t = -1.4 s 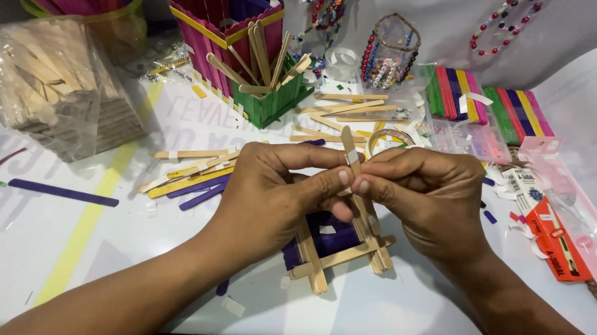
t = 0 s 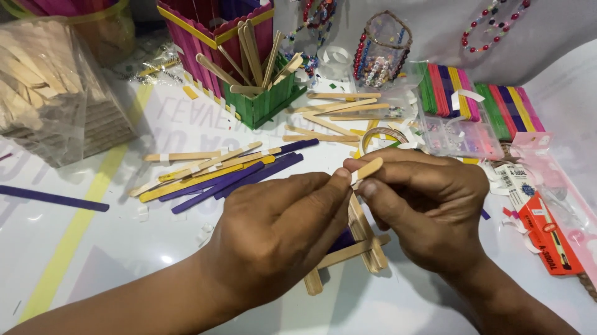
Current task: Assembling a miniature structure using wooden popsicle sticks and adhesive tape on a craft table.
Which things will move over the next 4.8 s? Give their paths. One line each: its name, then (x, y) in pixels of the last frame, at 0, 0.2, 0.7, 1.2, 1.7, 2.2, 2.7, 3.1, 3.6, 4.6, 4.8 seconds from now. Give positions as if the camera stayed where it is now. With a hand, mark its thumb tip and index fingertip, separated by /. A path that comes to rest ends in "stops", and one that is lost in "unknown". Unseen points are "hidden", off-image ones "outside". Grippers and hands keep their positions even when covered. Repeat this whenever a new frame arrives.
plain wooden popsicle stick with white tape: (354, 178) (356, 175) (354, 176) (222, 130) (203, 208) stops
plain wooden popsicle stick with white tape: (214, 161) (214, 161) (214, 161) (214, 161) (226, 155) (285, 185) (332, 209) (337, 199) (341, 195) (326, 214) (324, 224)
left hand: (352, 197)/(345, 179) (348, 194)/(345, 175) (344, 192)/(348, 196) (227, 127)/(218, 158) (195, 154)/(217, 162) (283, 187)/(285, 189) (338, 205)/(346, 210) (341, 206)/(335, 202) (343, 203)/(343, 204) (336, 195)/(348, 196) (342, 199)/(349, 207)
right hand: (364, 181)/(357, 167) (357, 182)/(355, 172) (368, 175)/(364, 185) (388, 135)/(376, 130) (379, 147)/(371, 143) (359, 163)/(353, 147) (371, 165)/(358, 158) (375, 160)/(356, 138) (360, 177)/(353, 172) (370, 175)/(354, 175) (363, 181)/(350, 176)

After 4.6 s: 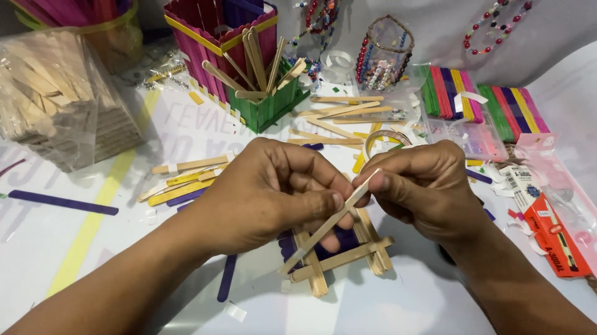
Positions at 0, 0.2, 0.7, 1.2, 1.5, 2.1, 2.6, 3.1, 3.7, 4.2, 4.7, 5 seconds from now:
plain wooden popsicle stick with white tape: (332, 221) (330, 230) (332, 234) (330, 218) (333, 204) (341, 203) (349, 203) (333, 233) (347, 193) (334, 207) (324, 192) (331, 184)
left hand: (341, 201)/(353, 202) (347, 205)/(354, 212) (346, 217)/(351, 219) (352, 201)/(349, 205) (347, 204)/(342, 212) (342, 208)/(337, 214) (344, 207)/(327, 219) (345, 207)/(339, 213) (366, 198)/(351, 191) (349, 191)/(344, 194) (300, 146)/(294, 141) (314, 136)/(315, 149)
right hand: (374, 181)/(358, 180) (367, 187)/(354, 182) (355, 209)/(356, 199) (360, 195)/(351, 174) (357, 195)/(350, 177) (360, 191)/(352, 172) (363, 190)/(347, 178) (365, 185)/(351, 173) (382, 174)/(370, 164) (370, 199)/(366, 180) (380, 177)/(380, 158) (386, 164)/(384, 148)

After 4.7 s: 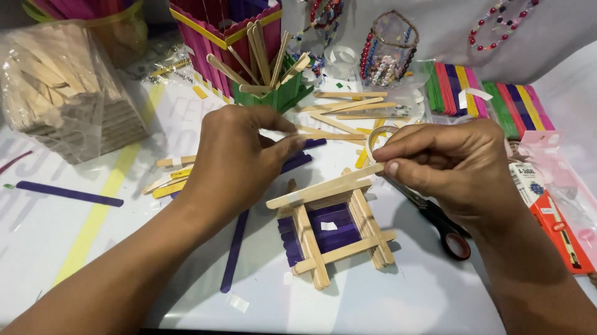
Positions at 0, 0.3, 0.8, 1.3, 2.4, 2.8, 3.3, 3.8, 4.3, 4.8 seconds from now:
plain wooden popsicle stick with white tape: (326, 185) (333, 177) (380, 187) (397, 151) (394, 160) (388, 156) (394, 163) (399, 166) (397, 167) (395, 167)
left hand: (303, 140)/(297, 135) (317, 129)/(317, 143) (350, 203)/(354, 221) (352, 192)/(358, 191) (349, 188)/(331, 201) (345, 195)/(354, 199) (356, 200)/(366, 201) (355, 192)/(359, 188) (354, 206)/(363, 198) (356, 211)/(358, 205)
right hand: (383, 171)/(383, 152) (388, 158)/(387, 142) (370, 203)/(366, 189) (378, 168)/(370, 159) (359, 169)/(363, 179) (367, 167)/(371, 180) (381, 170)/(374, 174) (376, 176)/(366, 169) (374, 185)/(372, 181) (371, 171)/(379, 183)

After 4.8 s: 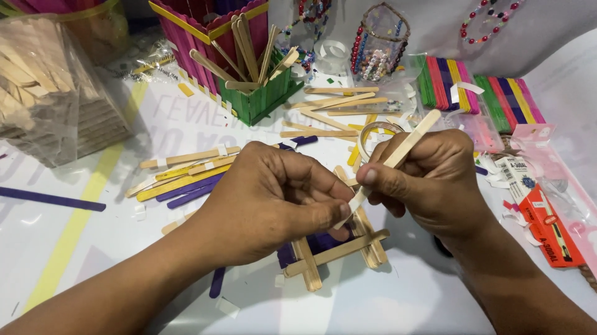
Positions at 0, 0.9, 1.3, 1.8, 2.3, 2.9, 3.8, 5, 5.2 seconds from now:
plain wooden popsicle stick with white tape: (388, 167) (378, 164) (379, 193) (385, 178) (393, 188) (381, 174) (415, 210) (398, 179) (397, 177)
left hand: (349, 214)/(351, 207) (352, 208)/(352, 214) (349, 229)/(351, 235) (349, 225)/(356, 219) (358, 227)/(358, 228) (353, 219)/(353, 209) (369, 242)/(372, 247) (358, 210)/(358, 190) (355, 206)/(351, 192)
right hand: (363, 172)/(373, 184) (354, 187)/(357, 187) (359, 222)/(360, 213) (371, 203)/(365, 190) (372, 219)/(373, 207) (368, 200)/(371, 180) (397, 234)/(394, 225) (386, 201)/(370, 193) (383, 199)/(369, 190)

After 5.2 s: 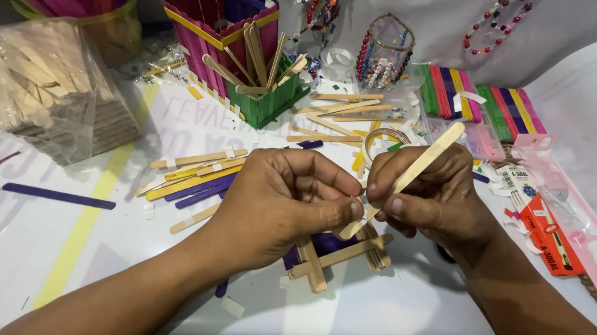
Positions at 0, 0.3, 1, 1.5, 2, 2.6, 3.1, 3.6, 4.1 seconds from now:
plain wooden popsicle stick with white tape: (402, 181) (401, 180) (406, 178) (402, 191) (385, 190) (402, 171) (387, 183) (405, 177) (396, 185)
left hand: (360, 208)/(357, 195) (359, 206)/(354, 196) (339, 207)/(348, 207) (334, 196)/(332, 196) (327, 212)/(324, 221) (336, 206)/(344, 206) (339, 210)/(326, 227) (330, 213)/(352, 188) (331, 208)/(340, 217)
right hand: (389, 202)/(374, 193) (385, 202)/(373, 193) (367, 197)/(364, 185) (354, 199)/(355, 183) (345, 202)/(341, 192) (365, 194)/(362, 180) (350, 200)/(350, 188) (378, 182)/(373, 179) (358, 196)/(357, 188)

